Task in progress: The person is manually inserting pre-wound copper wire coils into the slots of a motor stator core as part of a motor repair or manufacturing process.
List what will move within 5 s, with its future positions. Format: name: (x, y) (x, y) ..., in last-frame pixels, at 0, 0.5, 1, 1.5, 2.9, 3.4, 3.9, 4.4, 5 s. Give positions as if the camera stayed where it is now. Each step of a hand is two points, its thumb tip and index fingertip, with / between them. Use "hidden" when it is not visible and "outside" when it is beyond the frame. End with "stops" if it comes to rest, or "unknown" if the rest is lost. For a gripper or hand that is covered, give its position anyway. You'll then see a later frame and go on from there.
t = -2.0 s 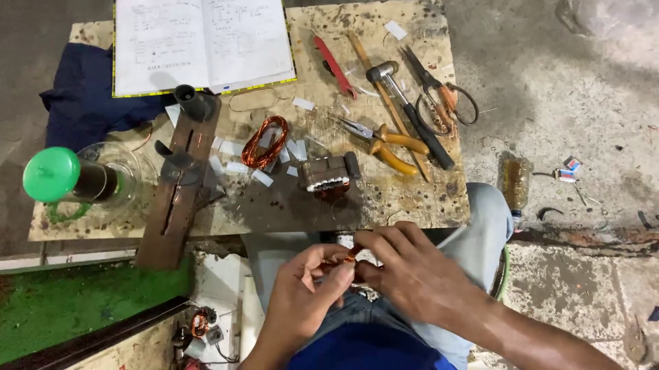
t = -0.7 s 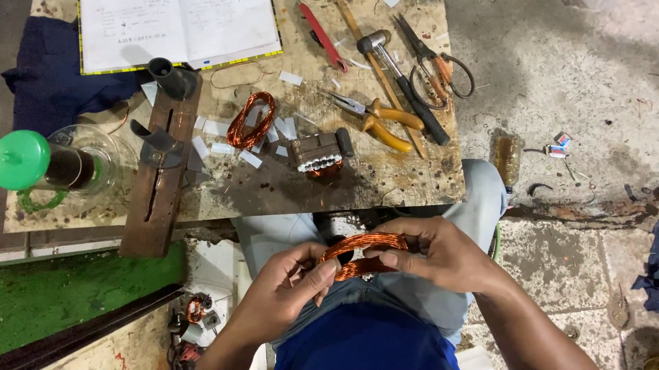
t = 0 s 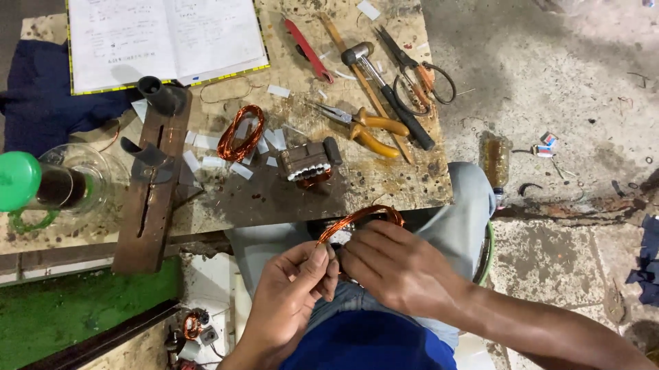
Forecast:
copper wire coil: (360, 234) (356, 240) (348, 242) (353, 259) (342, 269) (353, 269) (351, 245) (410, 218) (405, 204)
left hand: (323, 251)/(337, 270) (316, 261)/(327, 277) (321, 261)/(332, 277) (345, 299)/(353, 284) (332, 279)/(298, 297) (336, 293)/(331, 293) (346, 264)/(340, 288) (322, 243)/(352, 232) (362, 231)/(369, 215)
right hand: (350, 266)/(346, 256) (351, 263)/(349, 258) (345, 276)/(342, 258) (362, 303)/(347, 265) (380, 284)/(353, 299) (393, 271)/(360, 276) (355, 275)/(359, 258) (397, 243)/(387, 210) (407, 222)/(391, 237)

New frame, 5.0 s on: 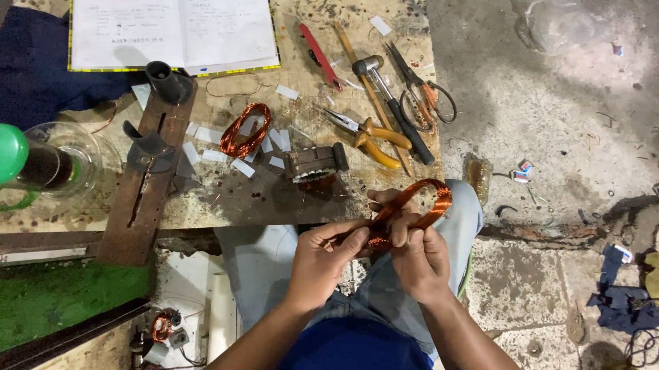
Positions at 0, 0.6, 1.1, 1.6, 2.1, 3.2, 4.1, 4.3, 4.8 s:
copper wire coil: (410, 214) (382, 218) (422, 211) (354, 206) (367, 200) (342, 198) (328, 189) (328, 183) (331, 181)
left hand: (365, 237)/(370, 222) (342, 250)/(338, 232) (352, 216)/(364, 209) (332, 192)/(337, 182) (321, 202)/(328, 194) (330, 206)/(329, 198) (311, 160)/(297, 132) (315, 170)/(298, 151) (291, 158)/(295, 147)
right hand: (415, 231)/(396, 245) (386, 241)/(378, 260) (421, 240)/(404, 259) (370, 223)/(369, 225) (377, 227)/(371, 236) (362, 212)/(352, 207) (346, 209)/(343, 207) (347, 198)/(348, 202) (342, 193)/(344, 200)

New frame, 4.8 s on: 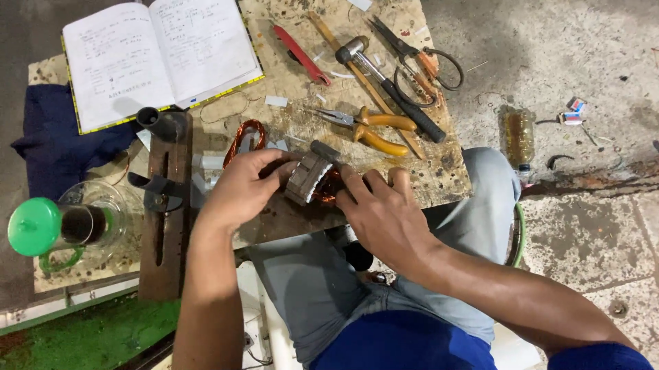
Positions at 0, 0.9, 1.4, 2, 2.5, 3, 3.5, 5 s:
copper wire coil: (332, 188) (333, 192) (349, 180) (353, 175) (355, 174) (355, 174) (313, 216) (349, 157)
left hand: (287, 174)/(290, 160) (318, 217)/(319, 139) (296, 182)/(299, 174) (306, 172)/(293, 154) (303, 179)/(301, 170) (305, 174)/(288, 162) (293, 170)/(291, 166) (291, 171)/(305, 157)
right hand: (345, 199)/(349, 205) (356, 204)/(355, 202) (348, 201)/(349, 197) (354, 196)/(354, 194) (355, 196)/(355, 192) (351, 199)/(352, 194) (320, 230)/(314, 224) (348, 181)/(341, 184)

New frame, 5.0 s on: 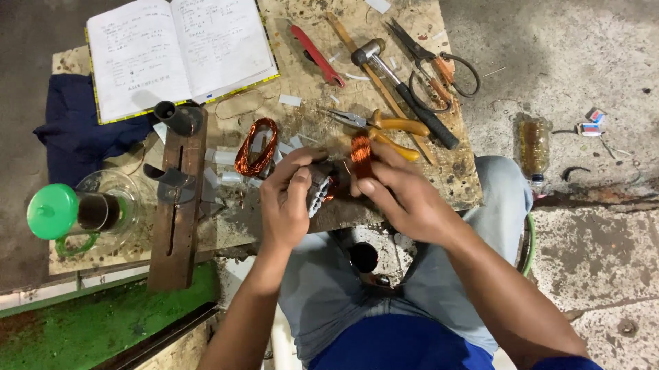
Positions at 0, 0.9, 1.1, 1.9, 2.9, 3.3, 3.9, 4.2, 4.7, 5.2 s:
copper wire coil: (360, 160) (335, 192) (334, 193) (334, 190) (332, 186) (336, 183) (335, 183) (335, 187) stops
left hand: (302, 171)/(317, 158) (292, 177)/(301, 192) (300, 179)/(307, 198) (306, 185)/(315, 182) (305, 187)/(305, 182) (300, 184)/(294, 172) (288, 192)/(297, 188) (293, 190)/(297, 190) (292, 191)/(286, 198) (286, 189)/(282, 197)
right hand: (358, 184)/(351, 187) (358, 206)/(362, 206) (357, 210)/(360, 212) (356, 204)/(356, 206) (343, 204)/(342, 203) (350, 204)/(347, 203) (349, 206)/(347, 207) (342, 207)/(346, 209) (338, 216)/(344, 209) (336, 215)/(346, 210)

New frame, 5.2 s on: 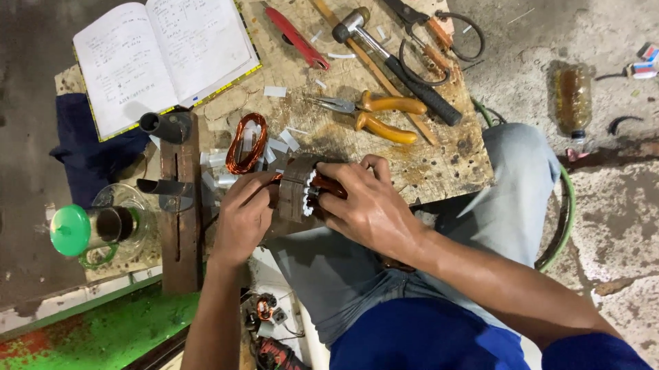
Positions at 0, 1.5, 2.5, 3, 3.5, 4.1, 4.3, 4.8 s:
copper wire coil: (322, 183) (318, 173) (324, 174) (327, 178) (325, 175) (322, 164) (320, 166) (322, 172)
motor stator core: (297, 189) (293, 174) (302, 171) (302, 179) (300, 180) (297, 164) (294, 167) (291, 176)
left hand: (276, 187)/(273, 195) (274, 183)/(277, 198) (268, 184)/(277, 197) (264, 193)/(274, 199) (267, 194)/(271, 201) (269, 186)/(280, 195) (273, 186)/(284, 196) (300, 210)/(276, 208)
right hand: (325, 211)/(333, 206) (318, 197)/(328, 198) (322, 196)/(330, 198) (323, 200)/(332, 202) (322, 194)/(334, 199) (324, 190)/(332, 195) (323, 188)/(334, 195) (325, 194)/(335, 200)

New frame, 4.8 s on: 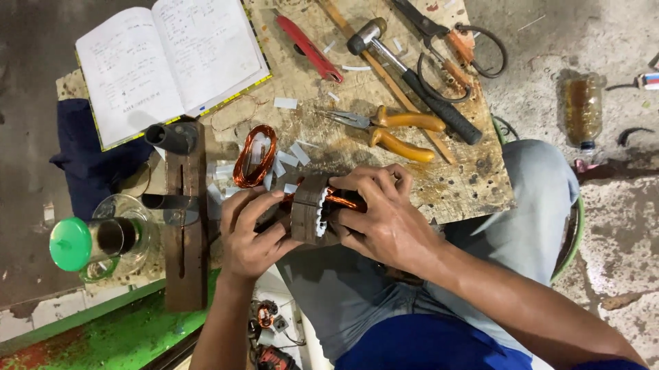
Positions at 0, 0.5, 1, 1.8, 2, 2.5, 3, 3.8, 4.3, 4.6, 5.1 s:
copper wire coil: (338, 200) (330, 216) (290, 254) stops
motor stator core: (309, 210) (306, 212) (293, 220) (283, 228) (277, 226) stops
small white insulation paper strip: (300, 153) (300, 153) (300, 153) (291, 151) (275, 153) (305, 230) (314, 224) (325, 244) (330, 256) (331, 256) (324, 249)
left hand: (310, 232)/(285, 229) (312, 227)/(291, 215) (310, 229)/(287, 216) (322, 248)/(294, 217) (289, 258)/(280, 215) (300, 230)/(290, 218) (314, 230)/(304, 219) (323, 243)/(313, 238) (334, 257)/(321, 248) (316, 254)/(315, 249) (312, 244)/(311, 242)
right hand: (338, 218)/(348, 224) (337, 228)/(344, 232) (335, 139)/(332, 133) (302, 164)/(287, 148) (273, 152)/(267, 143) (307, 251)/(296, 231) (316, 238)/(308, 229) (335, 256)/(322, 247) (339, 267)/(326, 255) (338, 260)/(327, 260) (331, 249)/(317, 256)

